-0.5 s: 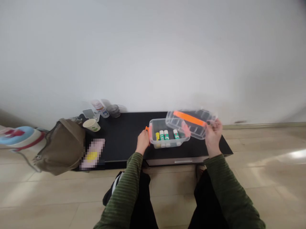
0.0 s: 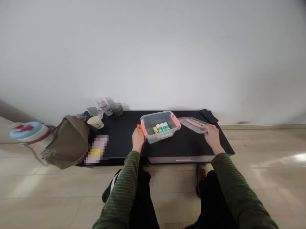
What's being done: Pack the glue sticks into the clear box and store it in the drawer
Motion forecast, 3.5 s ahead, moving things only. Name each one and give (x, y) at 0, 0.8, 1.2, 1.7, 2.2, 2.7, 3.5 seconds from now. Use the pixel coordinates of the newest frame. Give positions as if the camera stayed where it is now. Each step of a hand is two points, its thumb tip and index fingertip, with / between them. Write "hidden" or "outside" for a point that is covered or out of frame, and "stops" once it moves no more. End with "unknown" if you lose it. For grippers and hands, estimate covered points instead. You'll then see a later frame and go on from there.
clear plastic box with orange latches: (159, 127) (163, 129) (171, 136) (169, 133) (153, 127) (150, 127) (150, 127)
green and white glue stick: (163, 128) (163, 128) (168, 130) (166, 128) (180, 127) (174, 144) (180, 140)
green and white glue stick: (166, 127) (166, 127) (172, 129) (169, 127) (184, 124) (173, 139) (180, 135)
left hand: (140, 128)/(143, 132) (143, 131)/(145, 129) (153, 139)/(153, 133) (148, 136)/(149, 132) (133, 132)/(134, 130) (169, 140)/(169, 135) (171, 133)/(170, 135)
right hand: (206, 132)/(201, 130) (176, 128)/(172, 125) (167, 135)/(174, 130) (167, 136)/(170, 129) (180, 133)/(182, 125) (174, 144)/(171, 137) (186, 140)/(183, 134)

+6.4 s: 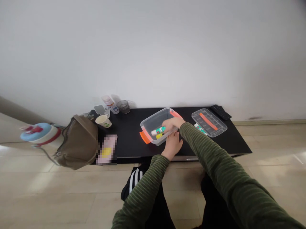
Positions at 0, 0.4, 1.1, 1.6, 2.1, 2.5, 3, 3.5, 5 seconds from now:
yellow glue stick: (160, 135) (180, 133) (205, 138) (202, 130) (202, 130) stops
green and white glue stick: (159, 130) (183, 127) (204, 132) (203, 128) (196, 133) (193, 134) (195, 136) stops
left hand: (181, 140)/(180, 133) (172, 127)/(178, 130) (180, 127)/(180, 134) (190, 140)/(186, 136) (186, 137)/(185, 129) (185, 138)/(185, 130) (182, 144)/(183, 133) (195, 159)/(192, 165) (179, 138)/(181, 135)
right hand: (164, 130)/(164, 127) (180, 134)/(180, 131) (202, 138)/(202, 138) (200, 133)/(203, 129) (197, 136)/(197, 127) (195, 140)/(193, 131) (193, 147)/(186, 143) (195, 163)/(194, 164) (202, 137)/(203, 136)

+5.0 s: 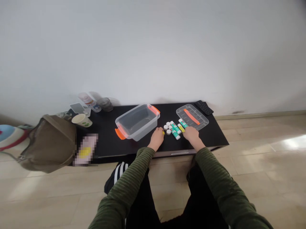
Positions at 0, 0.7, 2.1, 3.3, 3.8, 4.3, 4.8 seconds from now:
yellow glue stick: (182, 128) (171, 131) (162, 138) (154, 142) stops
green and white glue stick: (175, 133) hidden (173, 131) (174, 130) (169, 131) stops
small yellow cap: (163, 133) (164, 126) (162, 131) hidden hidden hidden hidden
small white cap: (168, 132) (168, 132) (168, 132) (163, 129) (159, 126) (158, 125) (161, 126)
left hand: (162, 135)/(164, 132) (162, 126)/(163, 125) (162, 130)/(163, 129) (163, 131)/(164, 128) (162, 125)/(162, 125) (161, 124)/(161, 123) (164, 126)/(163, 125)
right hand: (184, 133)/(186, 132) (175, 135)/(173, 132) (173, 136)/(173, 135) (176, 135)/(178, 134) (172, 136)/(172, 134) (172, 136)/(171, 132) (173, 135)/(172, 130)

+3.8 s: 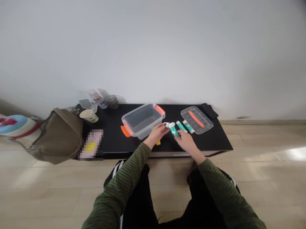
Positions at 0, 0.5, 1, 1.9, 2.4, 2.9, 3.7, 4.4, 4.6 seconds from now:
small white cap: (167, 125) (166, 125) (167, 125) (172, 129) stops
left hand: (167, 125)/(167, 125) (166, 124)/(166, 123) (168, 126)/(168, 125) (172, 128)/(174, 124) (170, 127)/(173, 127) (170, 124)/(170, 121) (167, 121)/(168, 122) (171, 122)/(171, 121) (172, 122)/(172, 121)
right hand: (175, 137)/(176, 135) (176, 136)/(175, 133) (177, 135)/(176, 131) (173, 140)/(176, 140) (172, 141)/(175, 137) (182, 130)/(184, 128) (178, 134)/(178, 132) (181, 133)/(180, 129) (181, 133)/(180, 129)

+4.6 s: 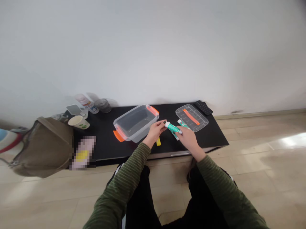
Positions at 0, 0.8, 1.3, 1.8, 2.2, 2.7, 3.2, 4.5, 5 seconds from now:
clear plastic box with orange latches: (136, 123) (136, 123) (136, 123) (136, 123) (136, 123) (136, 123) (136, 123) (138, 123) (131, 131)
green and white glue stick: (182, 123) (182, 123) (182, 123) (182, 124) (181, 124) (176, 125) (175, 126) (145, 136) (148, 138)
small white cap: (167, 124) (174, 123) (174, 126) stops
small white cap: hidden hidden hidden (165, 124) (166, 121) (167, 120) (168, 122) (145, 126) (155, 121)
left hand: (166, 122)/(167, 121) (168, 126)/(173, 121) (163, 127)/(168, 124) (164, 125)/(167, 122) (165, 121)/(165, 121) (166, 120)/(166, 121) (167, 119)/(167, 120) (123, 123)/(118, 116) (111, 138)/(104, 128)
right hand: (177, 133)/(176, 128) (182, 131)/(184, 130) (181, 133)/(181, 133) (185, 128)/(186, 125) (185, 127)/(186, 125) (178, 129)/(178, 125) (179, 130)/(176, 125) (155, 134)/(154, 136) (161, 133)/(160, 131)

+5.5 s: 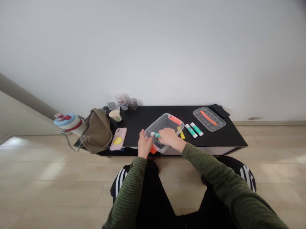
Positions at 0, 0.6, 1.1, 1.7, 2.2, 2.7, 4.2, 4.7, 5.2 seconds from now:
clear plastic box with orange latches: (164, 132) (165, 133) (167, 133) (169, 132) (170, 132) stops
yellow glue stick: (181, 133) (181, 133) (181, 133) (181, 133) (181, 133) hidden hidden hidden (188, 129)
green and white glue stick: (191, 130) (191, 130) (191, 130) (191, 130) (191, 130) (191, 130) (169, 135) stops
green and white glue stick: (197, 129) (197, 129) (196, 128) (181, 119) (166, 138) (166, 140) stops
green and white glue stick: (156, 135) (158, 143) (163, 144) stops
small white cap: (192, 125) (192, 125) (192, 124) (176, 113) (169, 125) (162, 136) stops
left hand: (151, 138)/(144, 129) (153, 138)/(146, 128) (154, 138)/(147, 128) (156, 137)/(150, 127) stops
right hand: (158, 138)/(160, 137) (159, 146)/(159, 145) (199, 130)/(200, 128) (186, 126)/(186, 123) (168, 142)/(172, 140) (174, 129)/(171, 129) (172, 135)/(174, 133) (176, 123)/(177, 127) (189, 133)/(191, 132)

